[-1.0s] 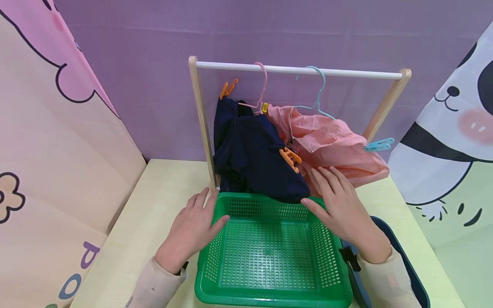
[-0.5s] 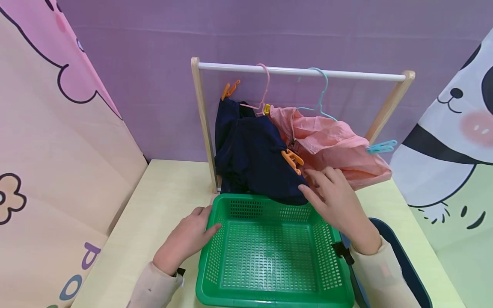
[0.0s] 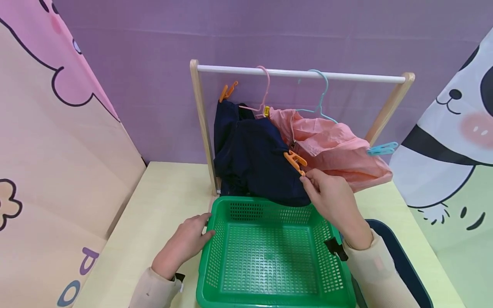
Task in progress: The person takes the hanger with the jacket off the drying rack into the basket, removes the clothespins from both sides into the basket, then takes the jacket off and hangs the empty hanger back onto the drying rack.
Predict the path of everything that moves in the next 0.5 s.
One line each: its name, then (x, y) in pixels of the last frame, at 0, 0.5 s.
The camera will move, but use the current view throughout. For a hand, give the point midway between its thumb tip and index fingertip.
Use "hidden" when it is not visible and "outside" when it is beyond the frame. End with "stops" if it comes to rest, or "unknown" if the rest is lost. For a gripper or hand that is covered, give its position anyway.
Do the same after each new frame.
right hand: (295, 181) (303, 173)

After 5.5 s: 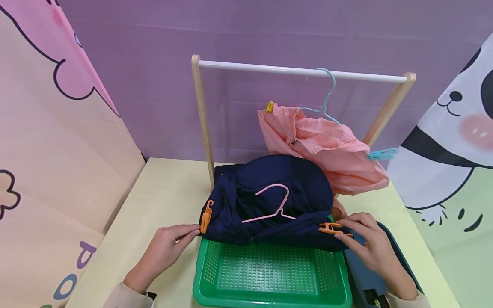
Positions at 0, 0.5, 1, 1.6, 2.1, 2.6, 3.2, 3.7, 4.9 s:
orange clothespin: (332, 228) (336, 227) (357, 227) (370, 231) (365, 236) (365, 247) stops
right hand: (327, 228) (334, 230) (354, 229) (366, 234) (359, 236) (357, 235) (348, 234) (322, 233) (231, 218)

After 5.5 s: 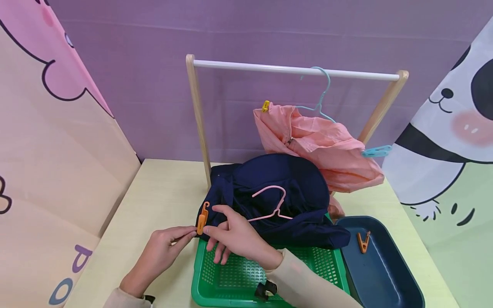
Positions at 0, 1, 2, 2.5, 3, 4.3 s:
orange clothespin: (203, 220) (198, 219) (221, 234) (263, 235) (335, 229) (347, 250)
right hand: (201, 216) (190, 221) (215, 236) (258, 236) (328, 231) (348, 242)

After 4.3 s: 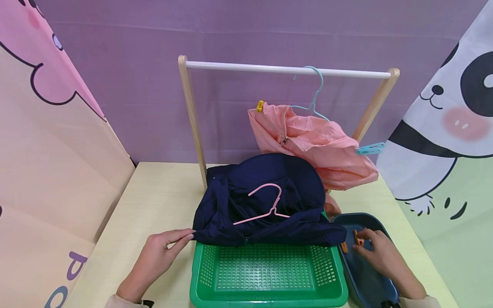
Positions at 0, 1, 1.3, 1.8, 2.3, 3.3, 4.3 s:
pink hanger: (273, 213) (273, 214) (275, 212) (276, 212) (275, 221) (267, 223) (259, 213)
left hand: (188, 232) (189, 233) (192, 231) (202, 229) (222, 227) (239, 222) (235, 214)
right hand: (344, 239) (313, 229) (313, 227) (312, 226) (313, 226) (308, 232) (291, 223)

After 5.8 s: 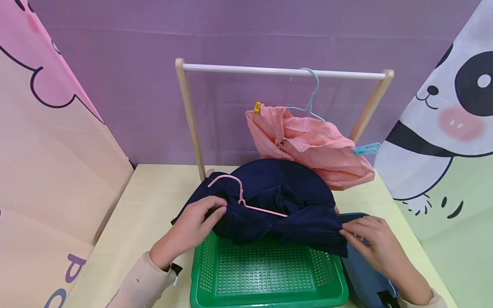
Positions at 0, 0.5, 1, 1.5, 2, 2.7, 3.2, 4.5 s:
navy jacket: (270, 205) (269, 208) (268, 207) (268, 207) (268, 206) (269, 210) (266, 214) (260, 222)
right hand: (331, 230) (323, 241) (327, 233) (310, 219) (316, 220) (327, 234) (315, 243) (275, 209)

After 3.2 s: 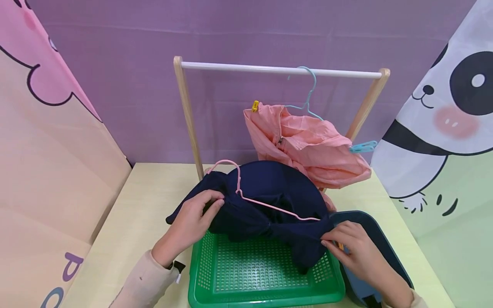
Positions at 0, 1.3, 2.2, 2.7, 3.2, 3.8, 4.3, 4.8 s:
navy jacket: (263, 212) (258, 220) (252, 222) (261, 221) (260, 224) (255, 223) (255, 223) hidden
pink hanger: (240, 197) (243, 199) (252, 201) (291, 196) (324, 188) (320, 161) (287, 133) hidden
left hand: (218, 201) (221, 203) (221, 205) (212, 207) (204, 212) (205, 220) (205, 223) unknown
right hand: (312, 240) (272, 207) (253, 204) (289, 198) (322, 188) (314, 162) (283, 132) unknown

